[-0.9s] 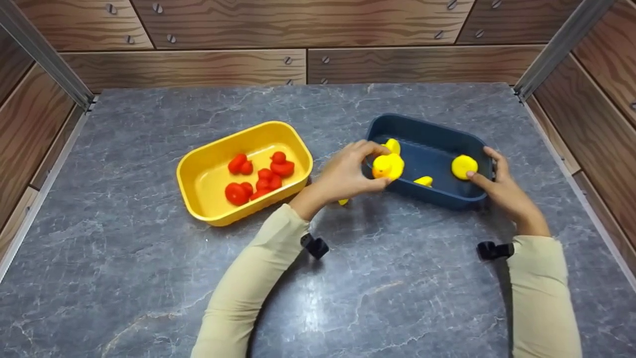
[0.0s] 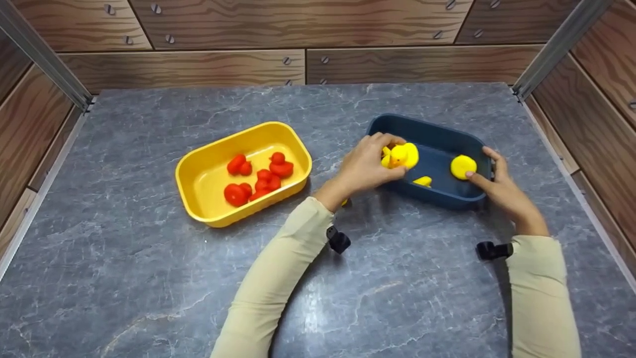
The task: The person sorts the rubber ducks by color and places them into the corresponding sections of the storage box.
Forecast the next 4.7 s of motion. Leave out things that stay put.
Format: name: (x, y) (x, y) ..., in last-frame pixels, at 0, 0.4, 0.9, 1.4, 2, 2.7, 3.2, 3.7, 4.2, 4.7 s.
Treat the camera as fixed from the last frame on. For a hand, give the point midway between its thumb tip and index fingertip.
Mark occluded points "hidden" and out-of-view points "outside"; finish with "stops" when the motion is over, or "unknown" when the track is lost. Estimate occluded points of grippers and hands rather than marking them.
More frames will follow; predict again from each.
yellow rubber duck: (403, 155) (409, 152) (437, 158) stops
yellow rubber duck: (344, 202) (344, 202) (344, 202) (344, 202) (344, 202) (333, 193) (335, 195) (337, 193) (338, 187) (340, 181)
left hand: (412, 163) (416, 160) (414, 157) (386, 168) (353, 176) (348, 193) (343, 196) (345, 194) (347, 188) (347, 183)

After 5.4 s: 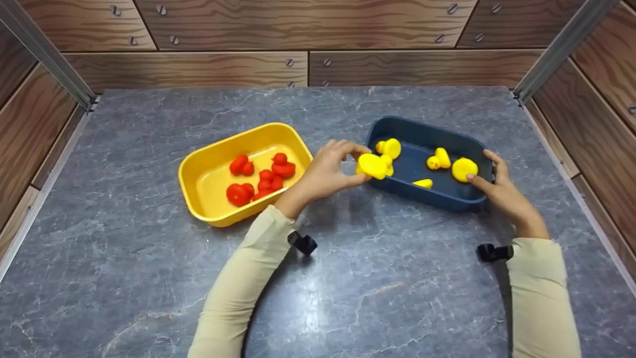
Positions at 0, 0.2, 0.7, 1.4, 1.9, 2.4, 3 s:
yellow rubber duck: (372, 166) (387, 163) (406, 152) (418, 146) (411, 154) stops
left hand: (377, 171) (391, 167) (410, 157) (421, 149) (425, 149) (408, 159) (351, 161)

